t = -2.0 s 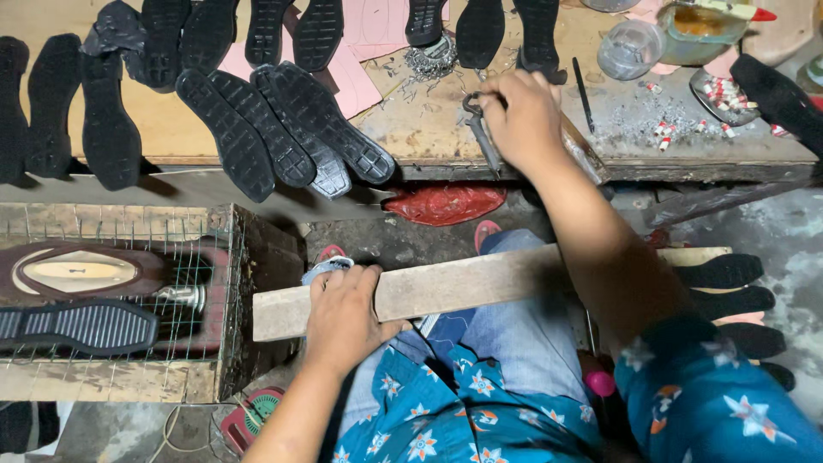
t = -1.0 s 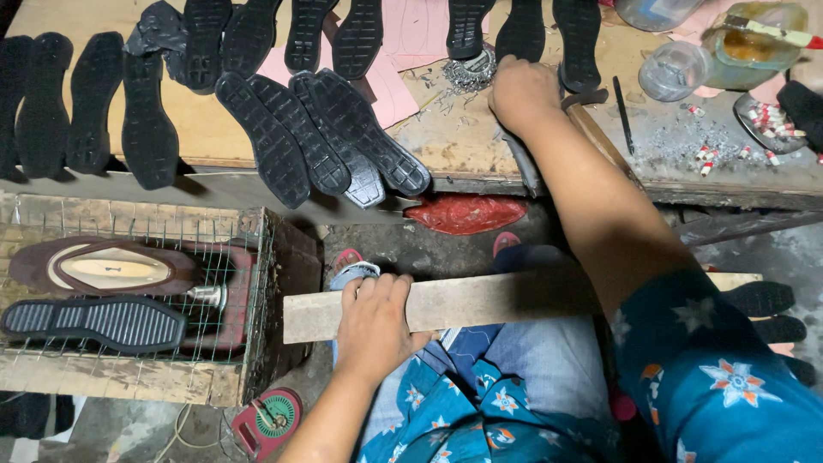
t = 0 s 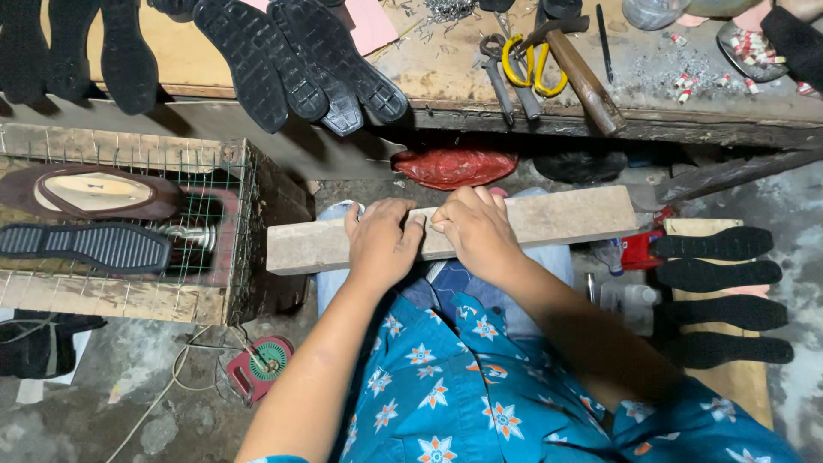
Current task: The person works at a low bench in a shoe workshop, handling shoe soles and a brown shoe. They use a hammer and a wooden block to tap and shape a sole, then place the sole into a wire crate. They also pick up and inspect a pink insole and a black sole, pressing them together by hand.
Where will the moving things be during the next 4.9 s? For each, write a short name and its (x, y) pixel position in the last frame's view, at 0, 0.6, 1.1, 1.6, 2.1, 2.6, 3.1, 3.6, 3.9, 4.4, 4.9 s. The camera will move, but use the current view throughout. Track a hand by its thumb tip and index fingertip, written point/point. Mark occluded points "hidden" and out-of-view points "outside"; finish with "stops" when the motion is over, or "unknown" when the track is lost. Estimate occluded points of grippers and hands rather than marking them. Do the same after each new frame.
long wooden block: (450, 230) (446, 227) (446, 226) (447, 225) (445, 224) (444, 225) (443, 224) (442, 223) (442, 223) (440, 221) (445, 212)
left hand: (417, 222)/(412, 210) (421, 220)/(408, 208) (422, 216)/(409, 212) (419, 217)/(417, 212) (415, 214)/(415, 208) (423, 217)/(422, 210) (402, 213)/(403, 204) (392, 218)/(401, 201) (393, 216)/(402, 199) (395, 217)/(403, 197) (396, 209)/(405, 195)
right hand: (439, 226)/(439, 222) (449, 233)/(438, 221) (439, 233)/(434, 219) (432, 219)/(435, 208) (444, 222)/(436, 212) (437, 225)/(439, 216) (427, 230)/(427, 224) (432, 231)/(430, 219) (424, 225)/(425, 214) (425, 228)/(427, 217) (444, 50)/(446, 44)

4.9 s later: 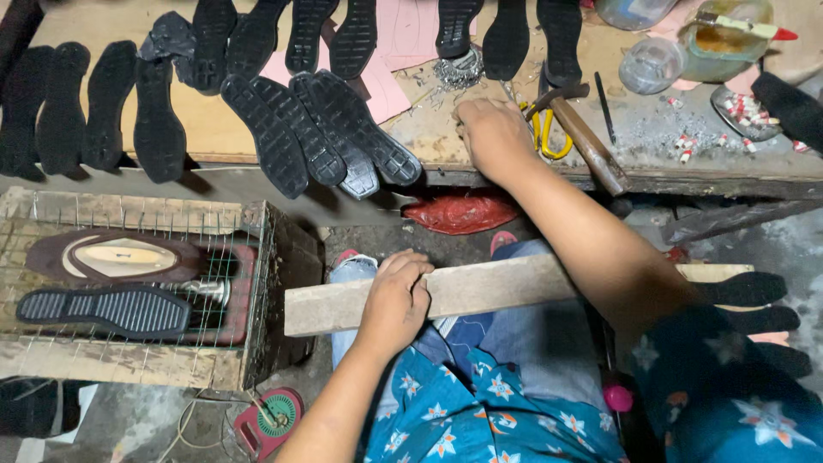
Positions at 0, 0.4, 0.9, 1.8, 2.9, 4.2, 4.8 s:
long wooden block: (469, 288) (461, 276) (456, 270) (463, 277) (464, 290) (471, 301) (471, 298)
round magnet covered in nails: (459, 67) (456, 63) (454, 68) (447, 87) stops
left hand: (419, 285)/(429, 271) (415, 275)/(427, 257) (413, 269)/(425, 252) (417, 274)/(427, 257) (410, 284)/(415, 264) (430, 294)/(412, 284) (423, 290)/(412, 282)
right hand: (462, 129)/(464, 123) (469, 81)/(479, 57) (448, 83)/(468, 47) (448, 116)/(461, 112) (450, 214)/(450, 202) (461, 299)/(456, 285) (454, 310)/(443, 292)

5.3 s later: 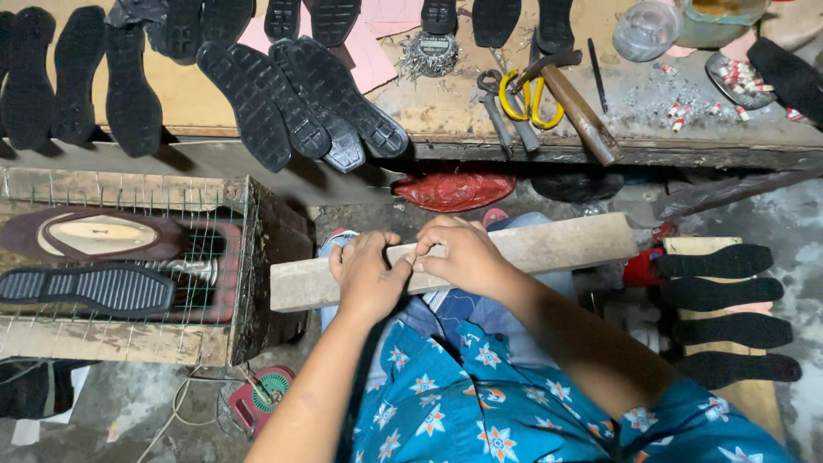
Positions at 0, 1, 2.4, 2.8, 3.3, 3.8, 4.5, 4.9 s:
wooden-handled hammer: (575, 105) (575, 105) (575, 105) (575, 105) (575, 105) (575, 105) (577, 111) (486, 266)
right hand: (419, 267)/(424, 258) (428, 94)/(427, 89) (446, 80)/(450, 71) (438, 104)/(440, 100) (426, 264)/(426, 250) (428, 264)/(429, 242) (577, 140)/(591, 115) (502, 303)/(499, 256)

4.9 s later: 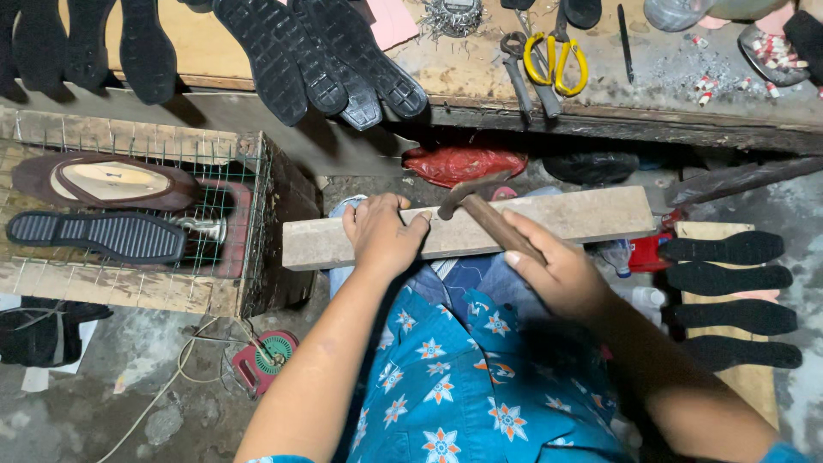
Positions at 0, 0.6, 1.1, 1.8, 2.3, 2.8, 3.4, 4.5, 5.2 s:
wooden-handled hammer: (496, 228) (483, 235) (481, 240) (481, 240) (483, 242) (478, 245) (472, 175) (550, 112) (550, 119)
left hand: (425, 219)/(405, 208) (424, 220)/(401, 203) (424, 220)/(401, 203) (424, 221)/(403, 204) (421, 216)/(403, 202) (421, 222)/(402, 201) (428, 233)/(421, 222) (442, 50)/(436, 38) (490, 26)/(499, 19)
right hand: (512, 257)/(512, 212) (501, 274)/(501, 226) (493, 278)/(492, 231) (494, 280)/(495, 232) (495, 279)/(494, 230) (493, 282)/(490, 235) (483, 197)/(496, 167) (536, 127)/(541, 135) (536, 127)/(538, 130)

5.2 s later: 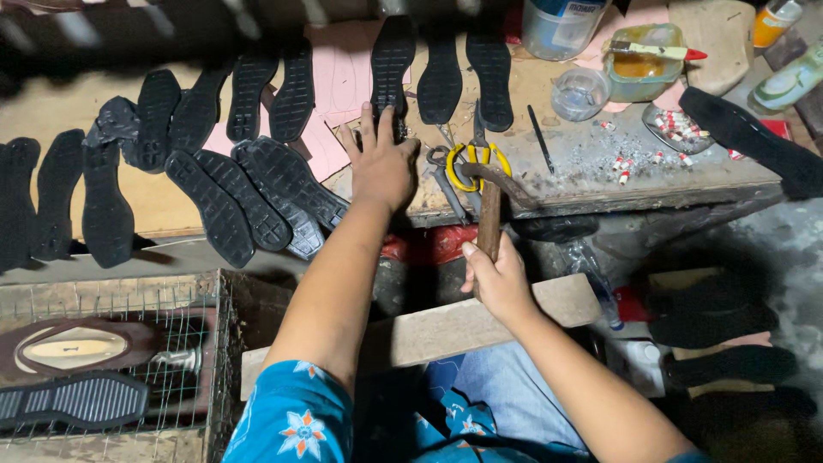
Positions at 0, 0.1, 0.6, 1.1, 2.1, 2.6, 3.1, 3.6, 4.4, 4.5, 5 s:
wooden-handled hammer: (490, 221) (489, 220) (488, 216) (486, 218) (484, 220) (482, 221) (478, 223) (478, 224) (475, 224) (477, 223) (470, 197)
left hand: (410, 158)/(418, 148) (410, 165)/(419, 158) (396, 178)/(399, 169) (415, 175)/(416, 170) (397, 179)/(405, 170) (401, 175)/(407, 163) (406, 158)/(409, 153) (416, 135)/(419, 141) (413, 143)/(412, 137) (414, 163)/(407, 155) (429, 404)/(399, 327)
right hand: (468, 246)/(472, 248) (468, 247)/(473, 249) (466, 248)/(474, 248) (463, 248)/(472, 247) (462, 251)/(472, 247) (461, 250)/(472, 248) (458, 251)/(466, 241) (459, 250)/(467, 242) (457, 251)/(467, 244) (457, 252)/(470, 249) (465, 242)/(484, 208)

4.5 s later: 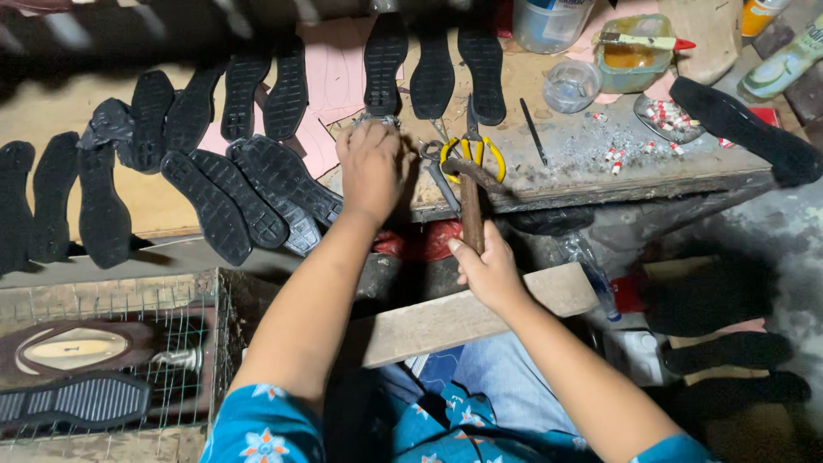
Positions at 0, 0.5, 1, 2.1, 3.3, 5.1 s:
long wooden block: (424, 327) (421, 341) (417, 345) (633, 295) (570, 247) (538, 249)
wooden-handled hammer: (472, 215) (463, 195) (473, 173) (479, 170) stops
left hand: (407, 155)/(400, 147) (426, 392)/(396, 317) (414, 395)/(389, 335) (371, 359)/(353, 322) (335, 317)/(322, 314) unknown
right hand: (452, 243)/(464, 239) (459, 232)/(477, 199) (489, 200)/(508, 174) (653, 263)/(699, 205) (588, 235)/(593, 193) (383, 236)/(383, 217)

